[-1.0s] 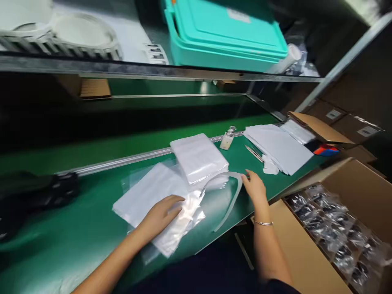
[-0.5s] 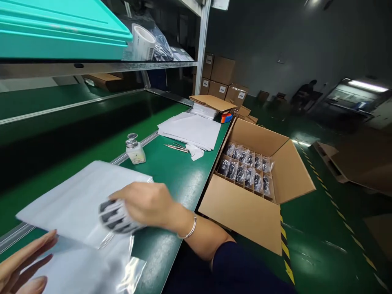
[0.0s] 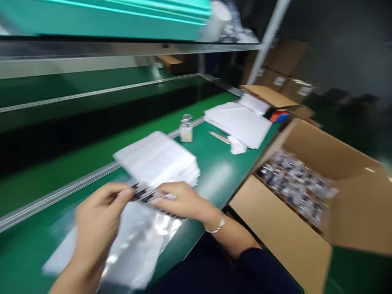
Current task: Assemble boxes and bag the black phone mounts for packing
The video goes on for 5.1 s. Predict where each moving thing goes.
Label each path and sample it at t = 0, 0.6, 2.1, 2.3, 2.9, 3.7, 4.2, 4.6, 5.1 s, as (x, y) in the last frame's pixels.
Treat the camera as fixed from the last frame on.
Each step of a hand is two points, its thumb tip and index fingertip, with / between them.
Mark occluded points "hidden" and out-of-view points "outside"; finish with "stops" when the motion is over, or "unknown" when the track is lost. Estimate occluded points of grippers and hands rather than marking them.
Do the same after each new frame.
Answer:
strip of black-and-white labels: (146, 194) (151, 191) (141, 209) (146, 212) (156, 198) (150, 204) (152, 204) (155, 205) (163, 207)
right hand: (150, 204)/(151, 201) (166, 183)/(150, 180) (147, 185)/(152, 191) (152, 175)/(156, 181) (164, 161)/(164, 165) (152, 189)/(160, 195) (151, 171)/(159, 176) (154, 172)/(162, 176) (173, 162)/(177, 168)

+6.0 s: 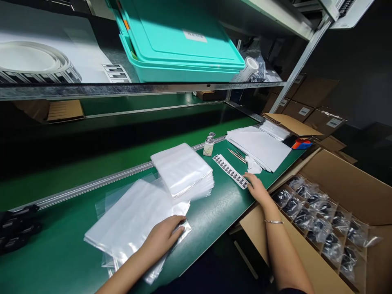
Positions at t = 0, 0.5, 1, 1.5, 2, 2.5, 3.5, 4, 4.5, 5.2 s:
strip of black-and-white labels: (231, 171) (230, 169) (220, 204) (214, 232) (210, 242) (229, 233) (227, 170) stops
left hand: (181, 226)/(187, 221) (185, 242)/(189, 228) (220, 214)/(222, 190) (228, 248)/(236, 228) (223, 261)/(238, 240) (223, 246)/(237, 228) (205, 263)/(207, 252) (202, 265)/(207, 245) (196, 255)/(206, 242) (225, 226)/(239, 217)
right hand: (248, 185)/(242, 178) (243, 186)/(247, 176) (253, 206)/(245, 187) (247, 225)/(241, 216) (241, 220)/(242, 223) (252, 223)/(253, 227) (246, 208)/(242, 198) (247, 198)/(245, 189) (279, 226)/(285, 214) (294, 242)/(297, 229)

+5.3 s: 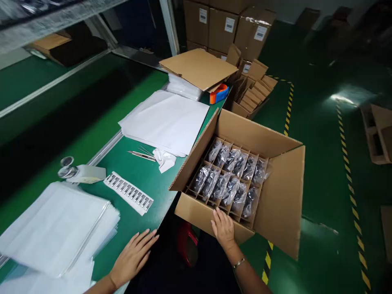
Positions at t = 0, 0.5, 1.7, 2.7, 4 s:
left hand: (147, 250)/(159, 236) (147, 252)/(159, 237) (145, 253)/(155, 240) (140, 254)/(151, 244) (149, 266)/(158, 252)
right hand: (214, 219)/(213, 210) (217, 225)/(213, 211) (214, 229)/(210, 215) (211, 231)/(206, 218) (222, 234)/(211, 222)

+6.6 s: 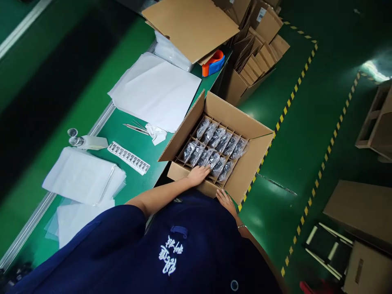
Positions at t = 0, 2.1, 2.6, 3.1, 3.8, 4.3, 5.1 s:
left hand: (204, 174)/(209, 171) (215, 150)/(214, 147) (206, 141)/(208, 138) (214, 165)/(221, 163) (142, 143)/(149, 142) (152, 128)/(156, 126) (154, 117)/(157, 118)

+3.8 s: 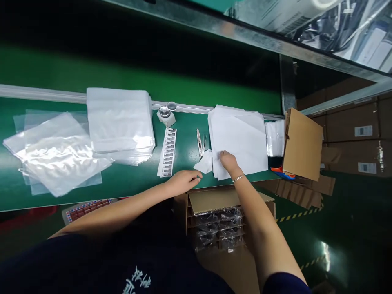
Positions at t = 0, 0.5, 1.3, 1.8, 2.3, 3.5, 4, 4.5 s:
white foam sheet: (240, 141) (239, 140) (239, 142) (239, 142) (239, 142) (243, 206) (230, 239) (225, 236)
left hand: (198, 180)/(202, 180) (212, 168)/(215, 168) (218, 155)/(219, 158) stops
right hand: (224, 158)/(222, 157) (223, 156)/(221, 157) (224, 156)/(222, 157) (224, 156)/(222, 158) (224, 156)/(223, 158) (252, 274)/(246, 278) (200, 238)/(201, 237) (197, 243)/(198, 239)

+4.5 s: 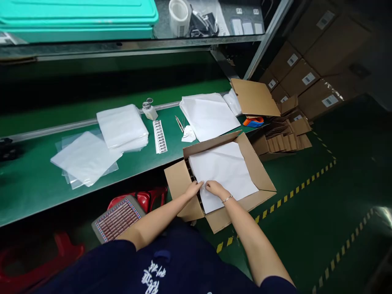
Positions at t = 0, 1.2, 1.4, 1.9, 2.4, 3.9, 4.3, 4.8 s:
flat brown cardboard sheet: (255, 97) (255, 97) (255, 97) (256, 100) (257, 98) (233, 177) (228, 175) (219, 176)
left hand: (203, 181)/(202, 184) (215, 183)/(217, 171) (216, 183)/(218, 171) (229, 169)/(226, 160) (231, 190)/(222, 187) (196, 209)/(205, 204) (200, 219)/(203, 218) (204, 233)/(204, 231)
right hand: (203, 187)/(204, 186) (240, 177)/(236, 168) (234, 173)/(232, 168) (263, 113)/(257, 115) (248, 106)/(242, 108) (273, 183)/(276, 180) (259, 186)/(263, 180) (249, 181)/(248, 173)

